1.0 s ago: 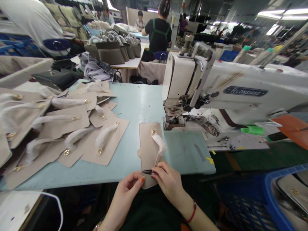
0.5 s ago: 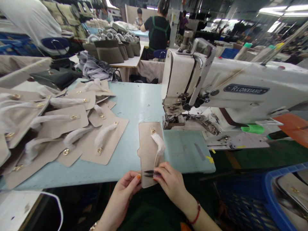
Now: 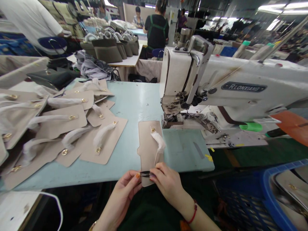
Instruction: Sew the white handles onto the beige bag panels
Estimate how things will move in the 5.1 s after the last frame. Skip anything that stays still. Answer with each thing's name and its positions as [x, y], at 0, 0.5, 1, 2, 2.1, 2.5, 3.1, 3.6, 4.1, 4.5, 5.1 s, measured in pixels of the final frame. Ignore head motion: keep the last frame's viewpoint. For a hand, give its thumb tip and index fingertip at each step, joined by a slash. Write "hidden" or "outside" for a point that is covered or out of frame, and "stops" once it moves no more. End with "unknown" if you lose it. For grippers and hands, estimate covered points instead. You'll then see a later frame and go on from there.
beige bag panel with white handle: [150, 151] [151, 151] [150, 151] [159, 154] [159, 153] [159, 153] [159, 152] [160, 152] [159, 153] [159, 152] [146, 154]
pink thread snips: [148, 174] [148, 174] [157, 170] [175, 174] [173, 177] [168, 181] [163, 178] [162, 178] [167, 180] [166, 183] [202, 160]
left hand: [139, 175]/[140, 178] [139, 174]/[140, 178] [147, 178]/[147, 168] [153, 184]/[155, 178] [153, 183]/[154, 178] [153, 177]/[154, 176] [153, 174]/[154, 175] [154, 175]/[155, 177] [148, 180]/[151, 178] [148, 180]/[151, 172] [123, 172]/[125, 169]
right hand: [153, 176]/[151, 172] [152, 176]/[151, 173] [157, 172]/[155, 167] [175, 177]/[174, 172] [174, 180]/[172, 176] [170, 183]/[168, 177] [165, 182]/[163, 177] [163, 182]/[162, 178] [167, 183]/[165, 180] [166, 185]/[165, 180] [199, 163]/[200, 159]

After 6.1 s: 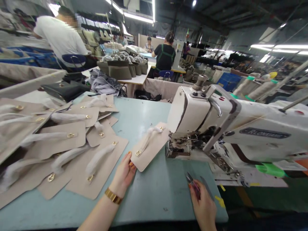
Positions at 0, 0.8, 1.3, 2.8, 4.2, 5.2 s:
beige bag panel with white handle: [143, 147] [151, 137] [151, 137] hidden hidden hidden
pink thread snips: [194, 185] [195, 176] stops
beige bag panel with white handle: [98, 164] [102, 191] [140, 197] [154, 146] [152, 139] [146, 135]
right hand: [192, 187]/[195, 182] [168, 197]/[164, 189] [152, 208]/[149, 214] [170, 153]/[168, 165] [169, 151]/[160, 162] [166, 149]/[159, 159]

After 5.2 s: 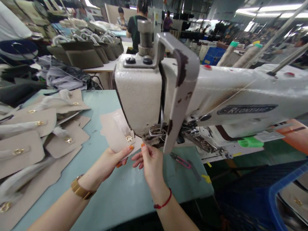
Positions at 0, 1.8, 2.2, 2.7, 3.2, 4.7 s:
beige bag panel with white handle: hidden hidden [77, 138] [66, 138] hidden hidden
pink thread snips: [180, 160] [183, 160] [153, 157] [149, 161] [176, 161] [181, 165]
beige bag panel with white handle: [120, 132] [127, 162] [127, 162] [127, 162] [127, 162] [106, 161]
right hand: [143, 143]/[137, 156] [189, 165]/[185, 163] [157, 162]/[157, 159] [151, 164]/[152, 167] [180, 163]/[177, 157] [150, 148]/[147, 158]

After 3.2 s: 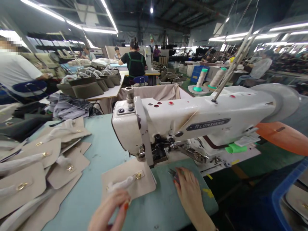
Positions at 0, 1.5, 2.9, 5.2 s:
beige bag panel with white handle: [128, 181] [106, 184] [110, 180] [107, 169]
left hand: [124, 197]/[130, 191] [139, 170]/[138, 164] [135, 169]/[141, 162] [132, 162]/[128, 163]
right hand: [178, 178]/[175, 171] [146, 165]/[145, 176] [147, 174]/[142, 186] [144, 161]/[145, 179]

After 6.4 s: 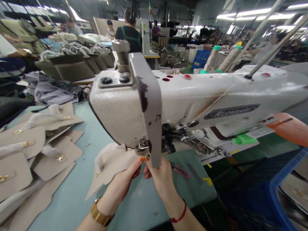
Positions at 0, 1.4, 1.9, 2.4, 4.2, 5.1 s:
beige bag panel with white handle: [113, 166] [112, 163] [115, 176] [118, 171] [138, 197] [143, 204]
left hand: [141, 158]/[140, 167] [141, 149]/[136, 159] [141, 149]/[138, 161] [142, 152]/[141, 160] [144, 151]/[145, 149] [138, 177]/[137, 170]
right hand: [146, 156]/[146, 168] [144, 195]/[143, 202] [145, 195]/[144, 201] [151, 169]/[145, 166] [143, 157]/[146, 170] [149, 183]/[151, 194]

